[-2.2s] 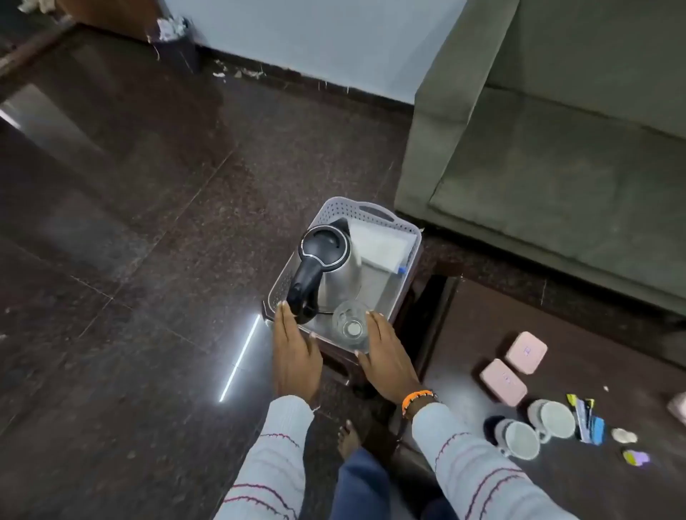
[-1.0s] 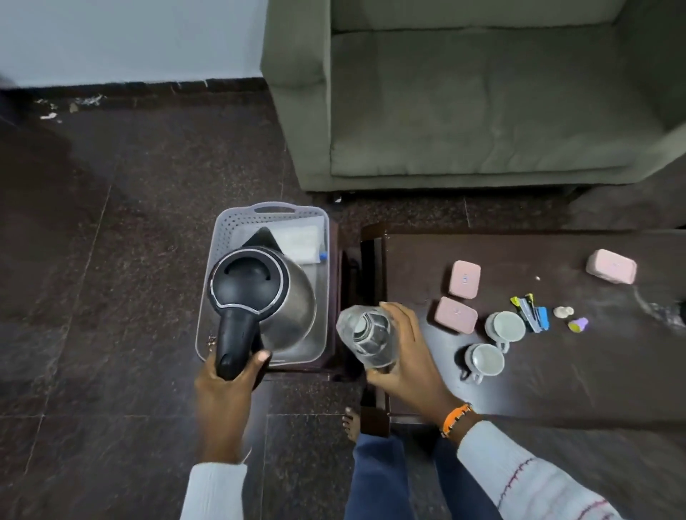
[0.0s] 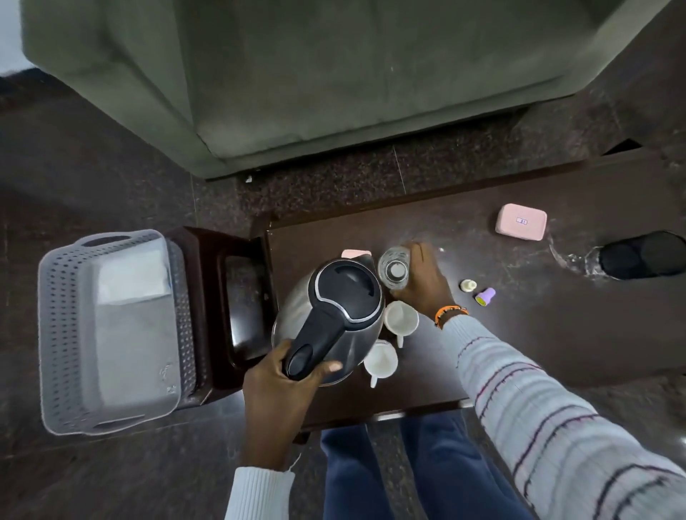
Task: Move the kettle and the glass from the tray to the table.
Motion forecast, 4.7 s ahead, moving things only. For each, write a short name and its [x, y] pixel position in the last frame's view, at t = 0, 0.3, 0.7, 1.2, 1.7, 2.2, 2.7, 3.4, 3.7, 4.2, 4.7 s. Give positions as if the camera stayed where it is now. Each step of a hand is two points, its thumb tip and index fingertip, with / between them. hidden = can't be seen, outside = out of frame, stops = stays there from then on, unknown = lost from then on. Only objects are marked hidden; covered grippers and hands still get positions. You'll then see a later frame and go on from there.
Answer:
steel electric kettle: [330, 317] [346, 306] [370, 313] [392, 312] [394, 308] [386, 303] [384, 313] [385, 318] [388, 320] stops
left hand: [342, 365]/[315, 347] [356, 354]/[328, 338] [377, 351]/[349, 350] [392, 323]/[361, 337] [391, 316]/[360, 332] [386, 315]/[353, 331] [383, 322]/[350, 339] [386, 324]/[349, 342] [389, 326]/[352, 344] [391, 327]/[354, 345] [389, 327]/[353, 349]
right hand: [389, 289]/[402, 249] [392, 288]/[404, 253] [417, 309]/[422, 272] [430, 315]/[429, 289] [418, 290]/[419, 253] [415, 295]/[411, 253] stops

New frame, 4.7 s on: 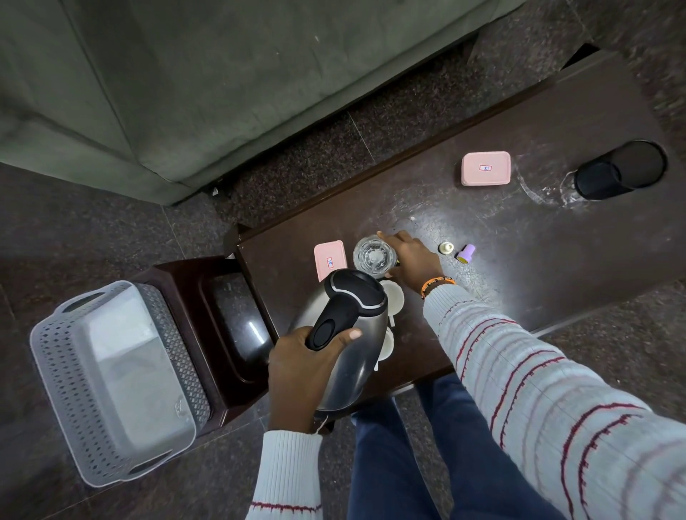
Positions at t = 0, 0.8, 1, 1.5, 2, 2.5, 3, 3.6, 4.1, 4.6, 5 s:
steel electric kettle: [344, 332] [343, 332] [345, 331] [346, 331] [347, 330] [346, 330] [347, 329] [349, 330] [342, 319] [315, 328] [208, 368]
left hand: [356, 329]/[326, 359] [357, 323]/[330, 356] [361, 323]/[334, 354] [364, 321]/[341, 349] [362, 314]/[339, 346] [360, 308]/[337, 338] [359, 306]/[340, 335] [361, 312]/[342, 340] [351, 352]/[323, 364] [283, 435]/[265, 420] outside
right hand: [388, 274]/[379, 233] [387, 273]/[379, 233] [388, 272]/[378, 233] [387, 273]/[379, 232] [386, 272]/[378, 232] [386, 272]/[378, 232] [387, 270]/[380, 231] [387, 271]/[379, 232] [388, 272]/[379, 233] [352, 306]/[347, 276] [223, 384]/[217, 372]

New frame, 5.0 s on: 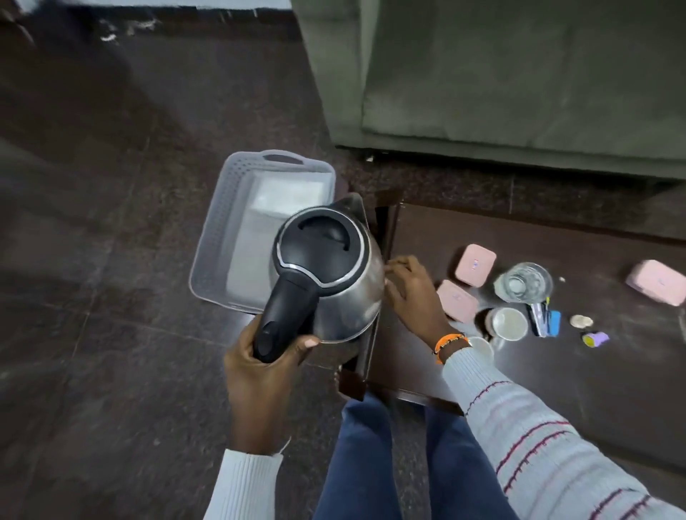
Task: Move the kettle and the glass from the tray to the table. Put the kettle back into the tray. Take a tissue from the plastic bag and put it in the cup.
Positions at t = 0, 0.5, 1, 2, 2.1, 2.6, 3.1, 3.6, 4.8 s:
steel electric kettle: [325, 273] [237, 245] [242, 240] [233, 250] stops
clear drinking glass: [523, 284] [523, 284] [523, 284] [515, 281] [510, 281] [513, 279] [562, 271] [564, 274] [569, 274]
left hand: [318, 335]/[298, 316] [203, 283]/[190, 278] [212, 269]/[203, 261] [504, 327]/[503, 314] [520, 327]/[524, 314] [538, 310]/[546, 301] [569, 307]/[572, 299] [568, 306]/[573, 299] [275, 282]/[278, 275]
right hand: [386, 283]/[381, 272] [306, 283]/[305, 265] [310, 290]/[308, 264] [517, 296]/[530, 269] [516, 301]/[536, 261] [534, 300]/[539, 258] [576, 288]/[600, 252] [569, 289]/[601, 256] [301, 234]/[309, 233]

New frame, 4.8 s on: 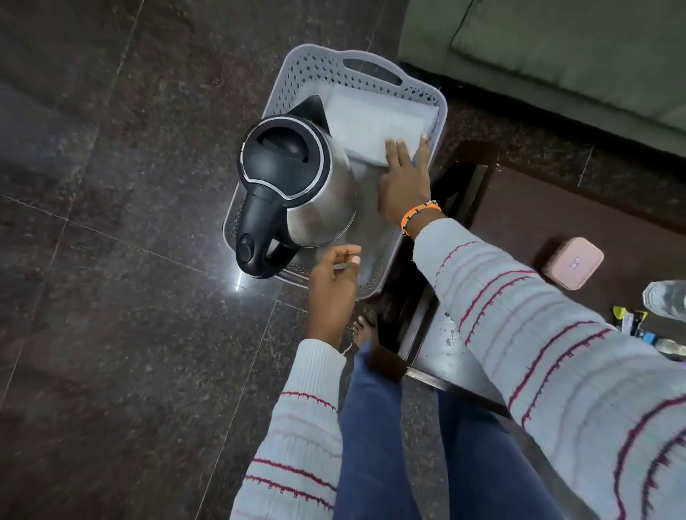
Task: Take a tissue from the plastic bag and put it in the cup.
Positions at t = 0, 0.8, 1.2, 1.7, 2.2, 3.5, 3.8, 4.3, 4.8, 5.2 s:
plastic bag with blue zipper: [379, 125] [591, 226] [670, 353] outside outside outside outside outside outside outside
left hand: [356, 256]/[363, 248] [479, 293]/[467, 306] [635, 380]/[650, 375] outside outside outside outside outside outside outside
right hand: [383, 189]/[389, 186] [666, 281]/[677, 256] outside outside outside outside outside outside outside outside

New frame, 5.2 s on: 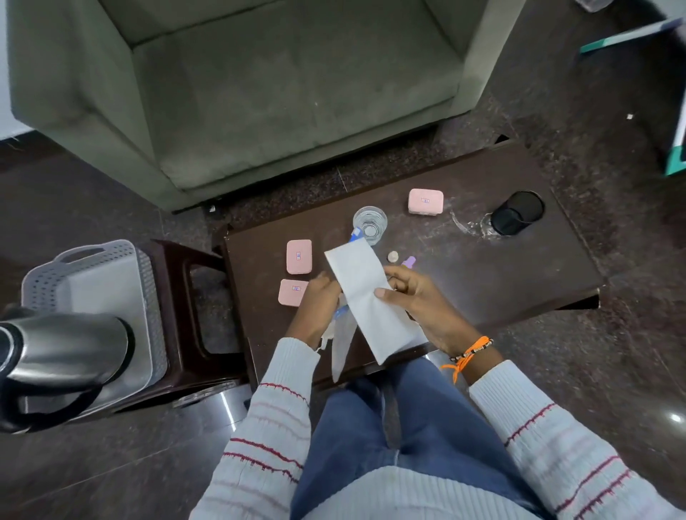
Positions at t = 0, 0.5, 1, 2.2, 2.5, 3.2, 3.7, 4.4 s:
plastic bag with blue zipper: [342, 335] [390, 256] [442, 205] [481, 251] [482, 251] [485, 268] [450, 282] [426, 317]
white tissue: [372, 298] [433, 275] [493, 224] [529, 202] [517, 206] [523, 207] stops
left hand: [341, 282]/[345, 287] [418, 264]/[413, 266] [483, 215]/[477, 214] [517, 247]/[508, 245] [515, 251]/[506, 247] [477, 267]/[489, 264] [424, 271]/[389, 264] [399, 307]/[394, 306]
right hand: [375, 292]/[367, 271] [427, 250]/[423, 241] [502, 230]/[497, 218] [542, 194]/[538, 200] [532, 202]/[526, 204] [518, 237]/[499, 220] [485, 263]/[485, 260] [451, 291]/[464, 290]

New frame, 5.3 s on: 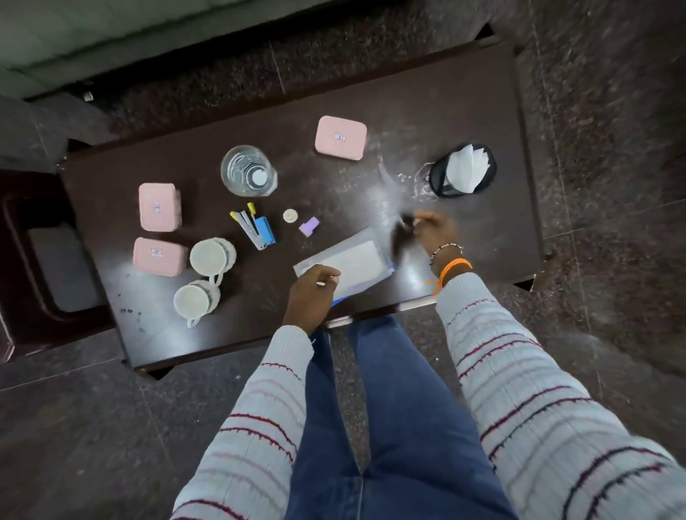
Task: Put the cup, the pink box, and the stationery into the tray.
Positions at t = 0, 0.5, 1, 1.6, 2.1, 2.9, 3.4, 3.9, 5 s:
white tissue: [467, 168] [466, 171] [330, 181] [298, 158] [295, 151] [289, 155] [289, 155] [289, 155] hidden
black mesh cup: [462, 172] [461, 174] [333, 182] [299, 159] [298, 153] [297, 156] [297, 156] [297, 156] hidden
small white mug: [196, 300] [196, 300] [196, 300] [196, 300] [196, 300] [196, 300] [188, 304] [40, 379] outside
small white mug: [212, 257] [212, 257] [212, 257] [212, 257] [212, 257] [212, 257] [211, 259] [63, 322] outside
left hand: [331, 277]/[339, 275] [365, 250]/[372, 250] [293, 229]/[288, 218] [270, 214]/[241, 193] [271, 217]/[250, 198] [178, 320]/[173, 322] [179, 315]/[186, 312] [42, 397]/[53, 383] outside
right hand: [415, 228]/[406, 223] [472, 196]/[481, 185] [351, 196]/[351, 188] [316, 174]/[318, 163] [314, 162]/[320, 157] [229, 260]/[232, 256] [225, 266]/[223, 269] [90, 315]/[81, 334] outside

